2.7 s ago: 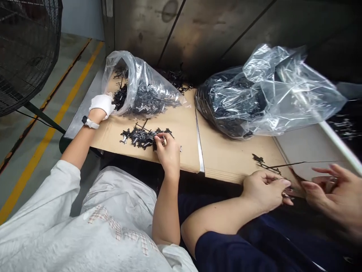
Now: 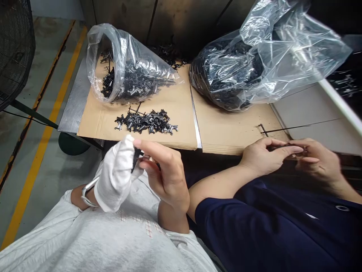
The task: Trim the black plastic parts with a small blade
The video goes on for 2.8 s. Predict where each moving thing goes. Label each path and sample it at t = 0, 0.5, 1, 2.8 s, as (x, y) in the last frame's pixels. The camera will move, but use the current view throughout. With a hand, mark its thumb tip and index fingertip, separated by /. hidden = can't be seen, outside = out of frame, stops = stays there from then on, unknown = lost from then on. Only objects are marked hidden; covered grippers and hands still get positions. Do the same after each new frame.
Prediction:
small black plastic part: (137, 156) (137, 155) (135, 148) (130, 129)
small metal trimming blade: hidden (146, 158) (163, 149) (145, 139)
left hand: (295, 149)/(293, 145) (175, 142)/(187, 150) (149, 157)/(141, 151) (129, 112)/(129, 130)

